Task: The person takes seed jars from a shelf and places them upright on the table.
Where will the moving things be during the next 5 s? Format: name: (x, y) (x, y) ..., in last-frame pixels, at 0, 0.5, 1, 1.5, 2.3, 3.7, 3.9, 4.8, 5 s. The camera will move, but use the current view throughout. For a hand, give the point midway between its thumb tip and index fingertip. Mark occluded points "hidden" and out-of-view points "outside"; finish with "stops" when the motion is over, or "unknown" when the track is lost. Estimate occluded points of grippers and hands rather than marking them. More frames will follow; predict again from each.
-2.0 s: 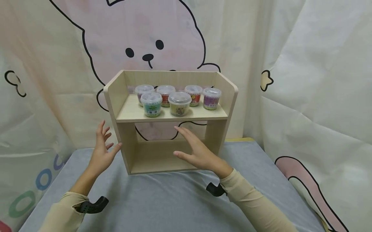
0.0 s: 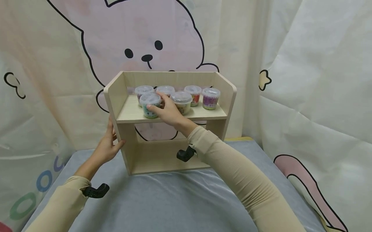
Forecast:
seed jar with teal label: (151, 105) (149, 107) (150, 109) (151, 116) (147, 131) (138, 162) (136, 167) (135, 176) (135, 176)
right hand: (154, 98) (151, 99) (153, 103) (155, 111) (150, 126) (141, 160) (138, 166) (136, 175) (137, 176)

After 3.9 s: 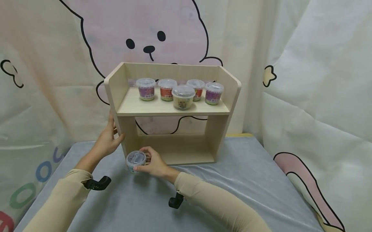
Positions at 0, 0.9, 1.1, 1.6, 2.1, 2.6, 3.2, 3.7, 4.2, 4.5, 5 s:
seed jar with teal label: (136, 162) (134, 170) stops
right hand: (138, 161) (136, 169) (136, 170) (149, 160) (165, 149) (179, 136) (193, 115) (200, 98) (194, 91) (191, 91) (188, 92)

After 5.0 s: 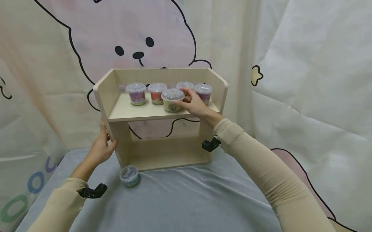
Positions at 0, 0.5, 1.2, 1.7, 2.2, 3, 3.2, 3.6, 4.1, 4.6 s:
wide seed jar with yellow label: (173, 101) (172, 101) (169, 103) (164, 115) (161, 125) (157, 143) (157, 147) (155, 153) (152, 166) (150, 171)
right hand: (178, 94) (176, 95) (175, 96) (171, 108) (166, 118) (162, 139) (162, 143) (160, 149) (156, 163) (153, 169)

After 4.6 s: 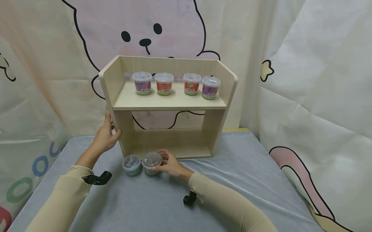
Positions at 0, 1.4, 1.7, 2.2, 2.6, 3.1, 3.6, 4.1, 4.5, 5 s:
seed jar with purple label: (142, 83) (142, 83) (142, 83) (142, 83) (142, 83) (142, 83) (142, 83) (137, 86) stops
right hand: (156, 161) (159, 154) (157, 143) (155, 121) (150, 91) (146, 80) (144, 77) (142, 79) (142, 79) (138, 80)

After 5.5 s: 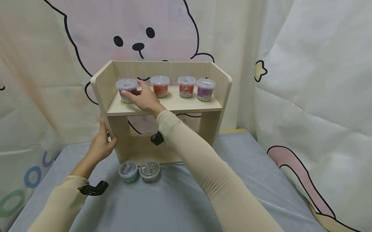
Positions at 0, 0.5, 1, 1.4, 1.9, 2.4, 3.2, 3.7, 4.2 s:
seed jar with purple label: (127, 91) (130, 92) (134, 90) (138, 95) (151, 113) (161, 137) (169, 159) (169, 166) (169, 167)
right hand: (131, 85) (134, 85) (138, 82) (142, 88) (155, 107) (166, 133) (170, 157) (171, 164) (171, 163)

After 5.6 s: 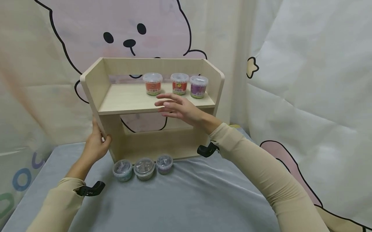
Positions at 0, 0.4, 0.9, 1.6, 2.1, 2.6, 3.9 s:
right hand: (163, 101) (167, 87) (165, 83) (160, 75) (157, 75) (156, 76) (153, 79)

